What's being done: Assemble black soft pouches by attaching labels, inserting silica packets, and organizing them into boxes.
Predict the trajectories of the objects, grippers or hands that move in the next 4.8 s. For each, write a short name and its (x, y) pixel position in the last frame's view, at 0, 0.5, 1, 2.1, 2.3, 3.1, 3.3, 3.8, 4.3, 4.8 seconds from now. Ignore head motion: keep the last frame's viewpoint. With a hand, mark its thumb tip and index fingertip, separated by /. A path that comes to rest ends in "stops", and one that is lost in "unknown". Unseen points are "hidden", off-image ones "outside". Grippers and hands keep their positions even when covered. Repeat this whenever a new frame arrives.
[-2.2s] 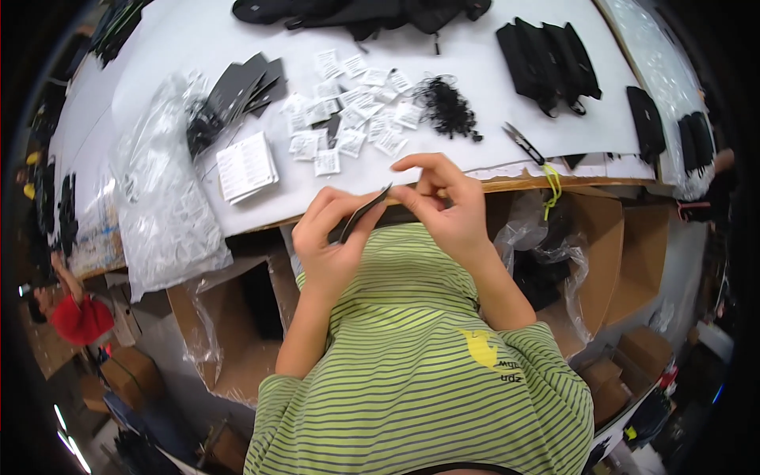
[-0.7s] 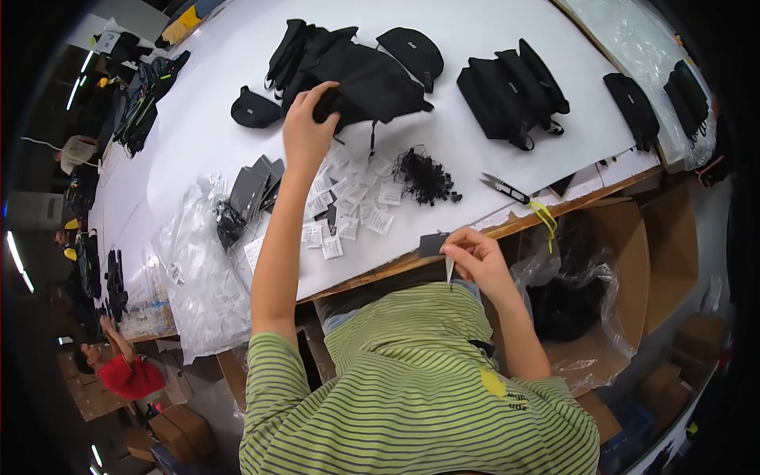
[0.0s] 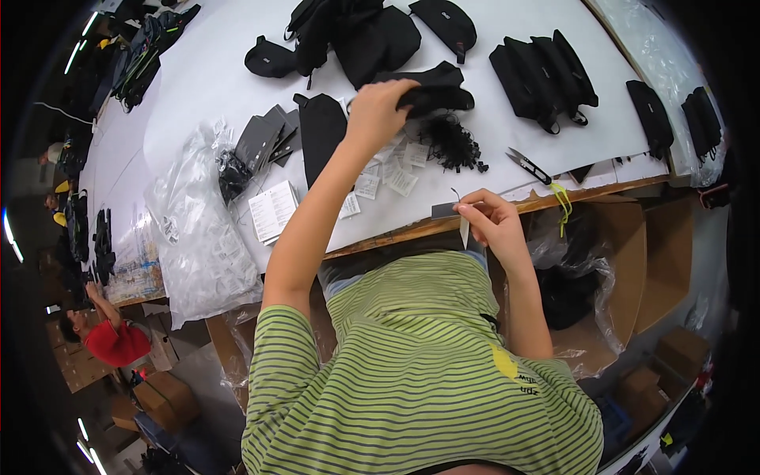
black zippered pouch: (435, 100) (391, 181) (393, 186) (403, 184) (399, 186) (402, 187) (402, 187) (402, 187) (408, 176) (381, 208)
black zippered pouch: (425, 81) (371, 150) (408, 158) stops
black and white hang tags with string: (452, 216) (447, 220) (440, 211) (438, 213) (438, 215) (410, 233) (411, 232) (409, 238) (408, 253) (431, 260)
left hand: (413, 103)/(412, 75) (362, 161)/(335, 142) (367, 230)/(360, 229) (385, 229)/(384, 224) (379, 227)/(377, 224) (397, 238)/(394, 238) (398, 237)/(393, 239) (401, 239)/(396, 239) (409, 247)/(406, 238) (357, 225)/(358, 210)
right hand: (463, 207)/(459, 210) (450, 216)/(450, 216) (399, 225)/(404, 222) (401, 233)/(401, 229) (403, 232)/(404, 228) (412, 233)/(412, 232) (410, 234)/(412, 234) (408, 241)/(412, 242) (418, 178)/(426, 162) (428, 212)/(426, 216)

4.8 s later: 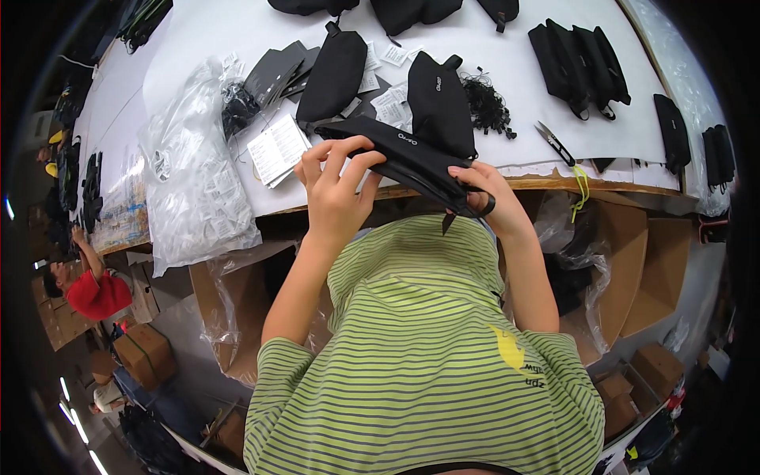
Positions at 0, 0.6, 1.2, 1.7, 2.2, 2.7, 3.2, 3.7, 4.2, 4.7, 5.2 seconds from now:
black zippered pouch: (404, 157) (396, 184) (399, 203) (411, 257) (374, 235) (389, 256) (399, 276) (414, 263) (412, 231) (391, 186) (366, 181)
black and white hang tags with string: (449, 221) (439, 246) (442, 258) (444, 247) (446, 238) (500, 127) (420, 180) hidden hidden hidden hidden
white silica gel packet: hidden hidden hidden hidden hidden (361, 151) (361, 151) (361, 151) (365, 139) (388, 188) hidden
left hand: (372, 172)/(379, 155) (363, 193)/(370, 173) (361, 212)/(372, 205) (399, 264)/(404, 250) (353, 249)/(355, 236) (368, 283)/(365, 273) (382, 302)/(382, 289) (405, 270)/(404, 252) (385, 132)/(370, 125) (337, 188)/(305, 148) (361, 170)/(355, 149)
right hand: (452, 170)/(446, 174) (445, 194)/(425, 188) (443, 203)/(424, 199) (432, 247)/(420, 217) (446, 254)/(445, 228) (514, 135)/(495, 144) (434, 163)/(433, 190) (427, 260)/(438, 241) (455, 253)/(457, 238) (439, 219)/(440, 202) (467, 196)/(450, 200)

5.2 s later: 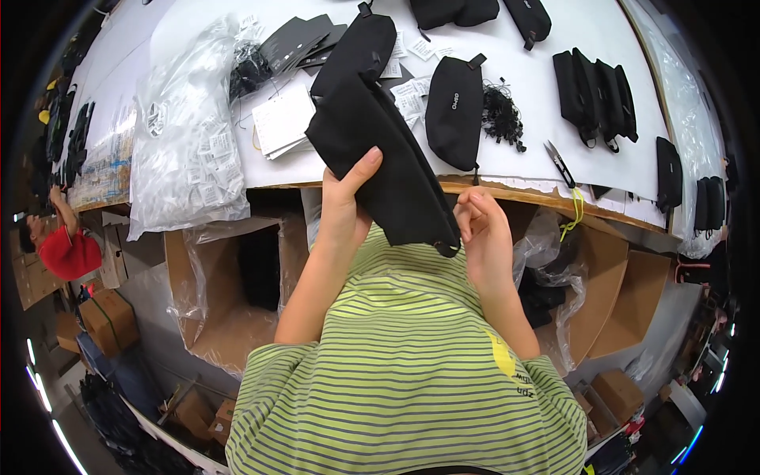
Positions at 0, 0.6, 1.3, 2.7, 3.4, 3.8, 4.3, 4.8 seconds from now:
black zippered pouch: (382, 166) (425, 219) (434, 230) (390, 156) (439, 218) (666, 104) (634, 106) (633, 106)
left hand: (380, 155)/(372, 132) (435, 189)/(436, 174) (430, 195)/(434, 175) (358, 129)/(380, 128) (385, 204)/(386, 183) (260, 128)/(226, 116) (275, 126)/(237, 117) (267, 132)/(252, 121)
right hand: (478, 200)/(460, 201) (478, 162)/(485, 158) (479, 174)/(490, 170) (415, 240)/(404, 202) (487, 242)/(473, 205) (664, 135)/(674, 126) (630, 110)/(635, 103) (507, 99)/(511, 99)

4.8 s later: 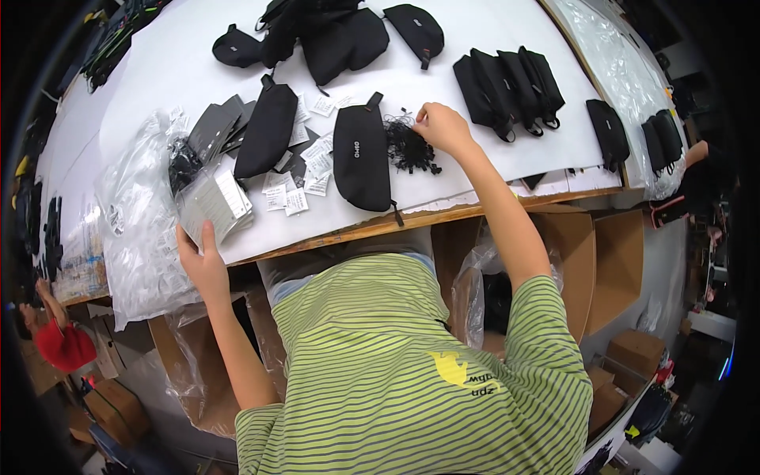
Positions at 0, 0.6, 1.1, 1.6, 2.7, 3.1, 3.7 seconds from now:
black zippered pouch: (362, 157) (362, 157) (362, 157) (362, 157) (362, 157) (367, 139) (324, 146)
black and white hang tags: (207, 208) (240, 233) (271, 233) (316, 227) (365, 239) (391, 220) (401, 190)
black tag string: (416, 122) (421, 76) (382, 127) (337, 195) (371, 220) (426, 224) (419, 206)
left hand: (205, 221)/(192, 213) (242, 232)/(226, 216) (291, 230)/(278, 217) (326, 227)/(318, 216) (346, 195)/(351, 183) (330, 165)/(326, 145) (397, 208)/(399, 188)
right hand: (417, 123)/(421, 122) (448, 26)/(443, 24) outside (341, 211)/(341, 177) (378, 233)/(380, 237) (438, 205)/(436, 212) (433, 187)/(430, 199)

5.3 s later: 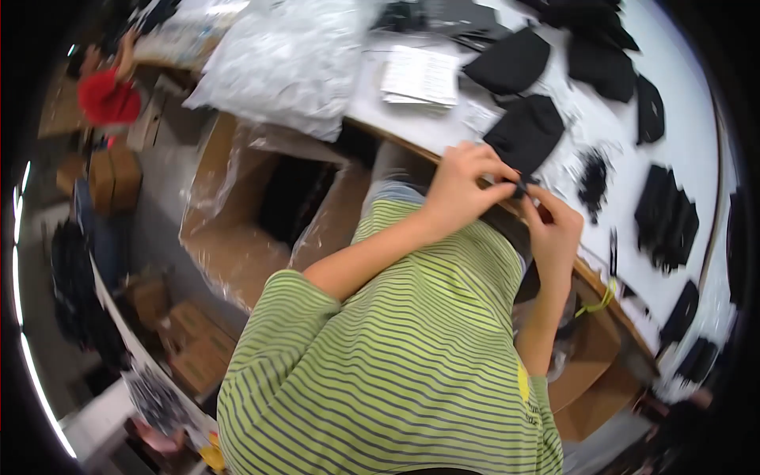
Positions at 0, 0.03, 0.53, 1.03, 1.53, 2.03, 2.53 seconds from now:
black and white hang tags: hidden hidden hidden (527, 195) (531, 197) (529, 199) (524, 238)
black tag string: (524, 188) (521, 188) (521, 188) (541, 205) (531, 211) (529, 210) (532, 232)
left hand: (500, 185)/(504, 175) (502, 188)/(505, 178) (500, 176)/(498, 176) (519, 207)/(518, 202) (521, 211)/(518, 207) (519, 210)/(515, 205) (524, 233)/(524, 228)
right hand: (521, 195)/(523, 187) (521, 196)/(524, 188) (518, 198)/(523, 191) (549, 213)/(552, 211) (538, 216)/(535, 212) (536, 212)/(534, 211) (550, 190)/(527, 191)

